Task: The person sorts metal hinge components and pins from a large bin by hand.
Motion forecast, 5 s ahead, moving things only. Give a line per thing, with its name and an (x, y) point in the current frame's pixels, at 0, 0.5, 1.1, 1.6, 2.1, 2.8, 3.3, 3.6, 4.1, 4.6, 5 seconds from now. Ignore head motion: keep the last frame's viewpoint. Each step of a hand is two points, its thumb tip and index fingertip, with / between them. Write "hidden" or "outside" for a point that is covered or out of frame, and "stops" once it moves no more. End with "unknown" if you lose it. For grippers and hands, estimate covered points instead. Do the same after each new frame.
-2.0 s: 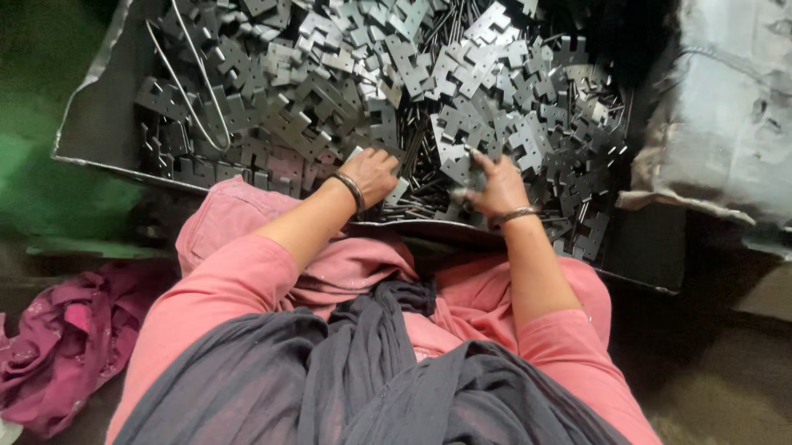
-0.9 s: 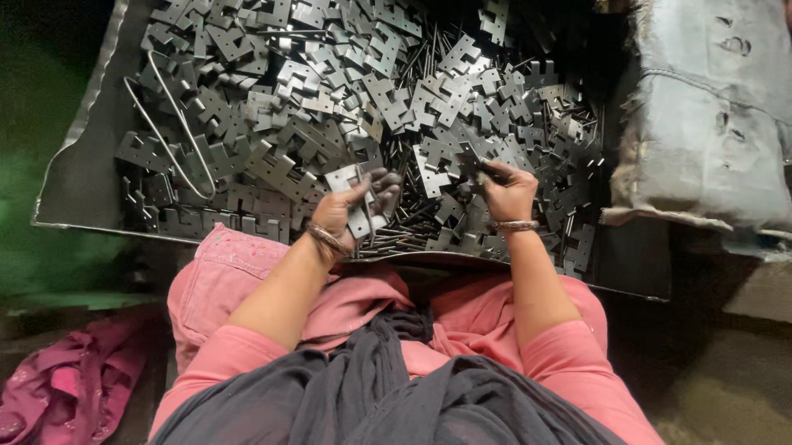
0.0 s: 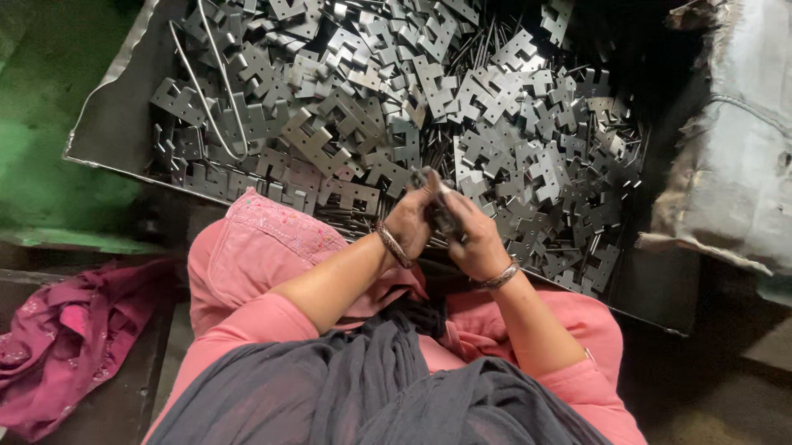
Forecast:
steel hinge leaf: (429, 200) (594, 178) outside stops
steel hinge leaf: (443, 213) (602, 185) outside stops
steel hinge leaf: hidden (289, 113) (342, 113) (453, 203) (467, 211) (430, 177) (570, 139) outside outside stops
steel hinge leaf: hidden hidden (493, 166) (532, 200) (547, 169) (534, 157) (570, 139) outside outside stops
steel hinge leaf: hidden hidden hidden hidden hidden hidden hidden (395, 160) (421, 170) (421, 120) (437, 150)
steel hinge leaf: hidden hidden hidden hidden hidden hidden hidden hidden (514, 178) (510, 181) (540, 186)
left hand: (427, 171)/(446, 175) (345, 170)/(315, 137) (368, 105)/(370, 97) (440, 205)/(439, 199) (458, 207)/(458, 203) (464, 159)/(470, 156) (442, 202)/(447, 173) (406, 182)/(416, 169) (429, 166)/(425, 162) (428, 143)/(437, 116) (439, 171)/(441, 148)

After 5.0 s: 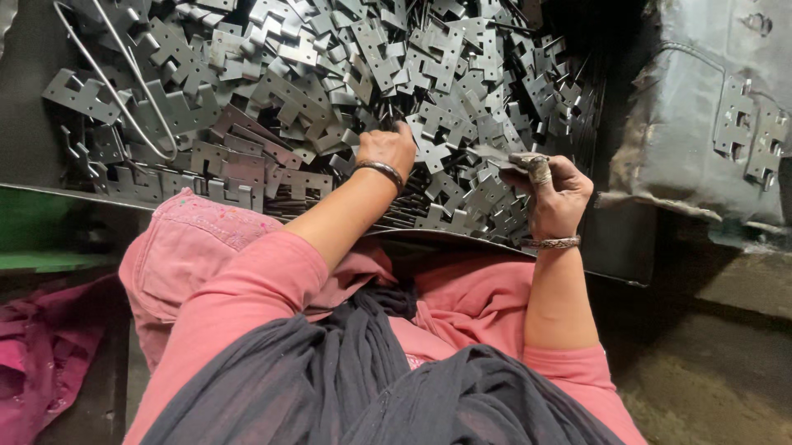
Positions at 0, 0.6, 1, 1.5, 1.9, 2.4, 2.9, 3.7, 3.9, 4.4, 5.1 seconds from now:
steel hinge leaf: (394, 126) (360, 133) (425, 153) outside (735, 107) stops
steel hinge leaf: (501, 161) (497, 137) (430, 173) outside (738, 105) stops
steel hinge leaf: hidden hidden hidden (375, 126) (389, 159) (348, 110) (399, 141) (433, 140) (670, 79) outside (780, 98)
steel hinge leaf: hidden hidden hidden hidden hidden (463, 117) (446, 150) (451, 143) (670, 79) outside (780, 98)
steel hinge leaf: hidden hidden hidden hidden hidden hidden hidden hidden hidden (321, 98) (407, 150)
left hand: (396, 150)/(396, 125) (382, 151)/(382, 143) (424, 135)/(445, 151) (360, 168)/(376, 155) (387, 160)/(390, 156) (369, 120)/(372, 84) (388, 170)/(391, 139) (418, 146)/(423, 136) (333, 98)/(296, 59) (310, 97)/(307, 78) (389, 159)/(397, 126)
right hand: (532, 160)/(529, 159) (502, 167)/(510, 135) (436, 196)/(438, 160) (768, 110)/outside (530, 137)/(541, 105) (449, 147)/(455, 113) (458, 157)/(455, 144) (458, 175)/(461, 134) (668, 117)/(676, 84) (755, 70)/(763, 47) (464, 134)/(482, 94)

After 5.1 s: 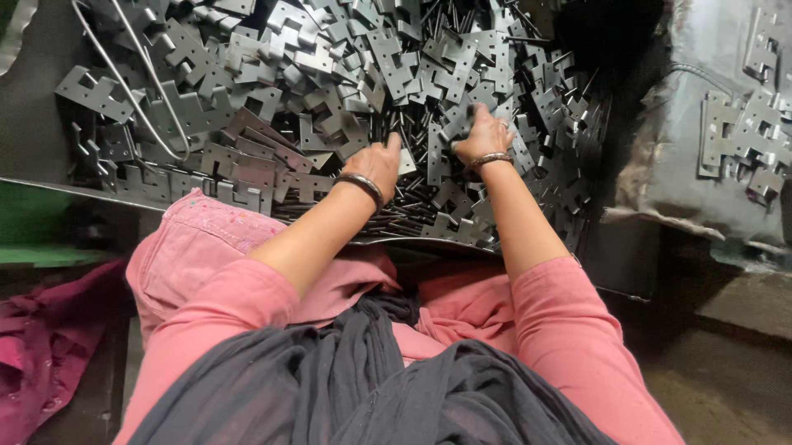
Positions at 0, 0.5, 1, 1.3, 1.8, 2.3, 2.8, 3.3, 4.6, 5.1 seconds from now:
steel hinge leaf: (401, 161) (385, 169) (336, 148) (332, 145) (388, 170) (480, 146) outside hidden hidden hidden
steel hinge leaf: hidden (443, 140) (441, 141) (457, 146) (397, 176) (480, 146) outside hidden hidden hidden
steel hinge leaf: hidden hidden hidden hidden hidden hidden (281, 139) (310, 112) (406, 181) (472, 137)
steel hinge leaf: hidden hidden hidden hidden hidden hidden hidden hidden (423, 177) (480, 140)
left hand: (383, 169)/(391, 137) (379, 185)/(384, 164) (356, 143)/(352, 125) (355, 137)/(353, 115) (367, 133)/(404, 143) (290, 128)/(249, 105) (290, 147)/(251, 117) (317, 124)/(318, 111) (386, 137)/(414, 146) (337, 116)/(313, 71)
right hand: (457, 146)/(475, 107) (455, 147)/(454, 120) (446, 171)/(430, 134) (455, 156)/(458, 142) (409, 184)/(401, 145) (496, 163)/(497, 127) (758, 72)/outside (509, 133)/(516, 95) (435, 188)/(441, 146) (511, 162)/(501, 128)

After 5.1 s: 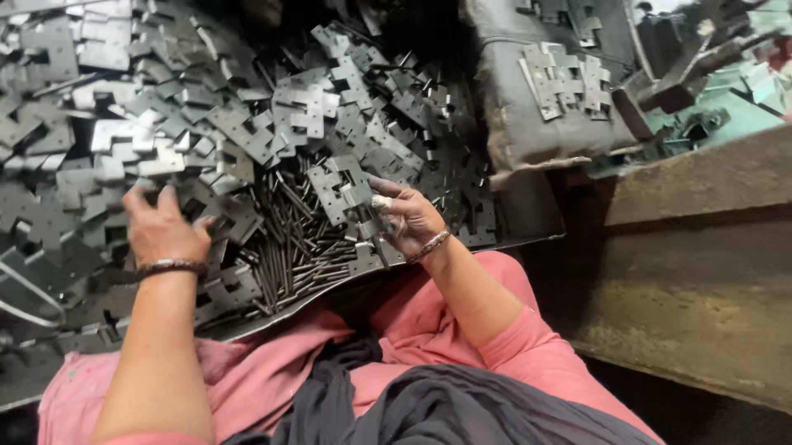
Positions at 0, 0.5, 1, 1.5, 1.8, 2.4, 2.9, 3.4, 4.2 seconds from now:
steel hinge leaf: (340, 189) (576, 23) hidden hidden hidden hidden hidden hidden hidden
steel hinge leaf: (349, 189) (576, 23) hidden hidden hidden hidden hidden hidden hidden
steel hinge leaf: hidden (186, 214) (141, 183) (291, 239) (293, 230) (296, 236) (459, 111) hidden hidden
steel hinge leaf: hidden (336, 191) (333, 193) (365, 184) (371, 190) (316, 248) (459, 111) hidden hidden
left hand: (213, 214)/(169, 184) (202, 217)/(170, 211) (97, 179)/(111, 180) (283, 252)/(280, 230) (284, 250)/(275, 222) (296, 219)/(312, 211) (254, 237)/(215, 203) (239, 240)/(186, 198) (128, 195)/(146, 180)
right hand: (382, 198)/(363, 171) (575, 57)/(584, 21) (331, 217)/(344, 167) (381, 196)/(363, 181) (387, 213)/(366, 186) (326, 261)/(309, 229) (472, 130)/(481, 97) (431, 143)/(432, 117) (375, 194)/(375, 164)

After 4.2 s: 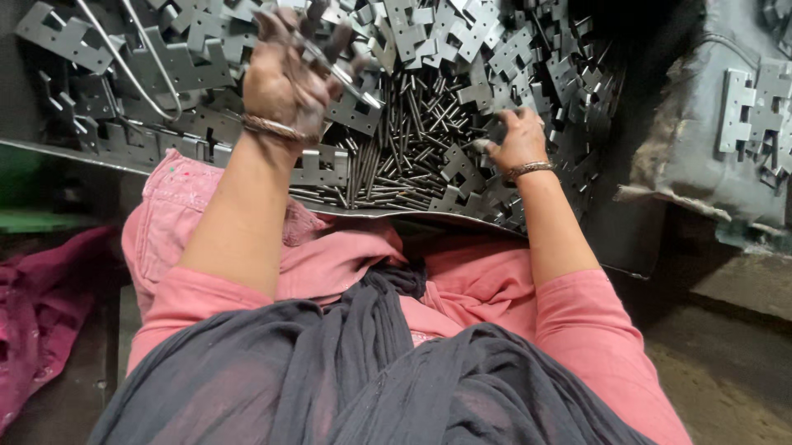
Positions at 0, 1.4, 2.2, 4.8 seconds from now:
steel hinge leaf: (324, 62) (375, 146) outside hidden
steel hinge leaf: (497, 130) (501, 158) outside hidden
left hand: (279, 29)/(298, 23) (401, 153)/(405, 122) (346, 171)/(351, 135) unknown
right hand: (483, 145)/(498, 113) (497, 154)/(494, 117) outside (456, 98)/(477, 49)

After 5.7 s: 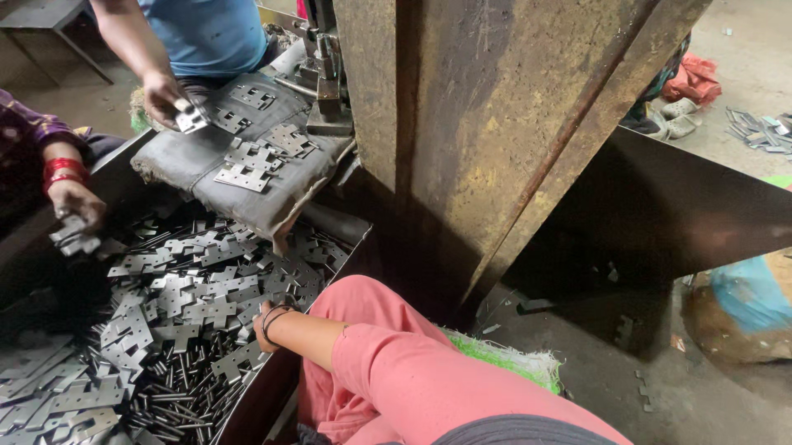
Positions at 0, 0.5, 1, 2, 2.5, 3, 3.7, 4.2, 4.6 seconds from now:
steel hinge leaf: hidden hidden hidden hidden hidden outside outside (234, 436) (230, 433)
left hand: (220, 358)/(203, 354) (207, 359)/(190, 357) (201, 363)/(184, 364) (193, 384)/(178, 391) (166, 383)/(151, 394) outside outside (257, 439)/outside outside
right hand: (275, 345)/(264, 321) (265, 362)/(254, 339) (265, 353)/(254, 331) (273, 331)/(265, 313) (289, 328)/(282, 311) (317, 315)/(305, 286) (310, 347)/(297, 321) (320, 346)/(310, 333) (301, 344)/(294, 336)

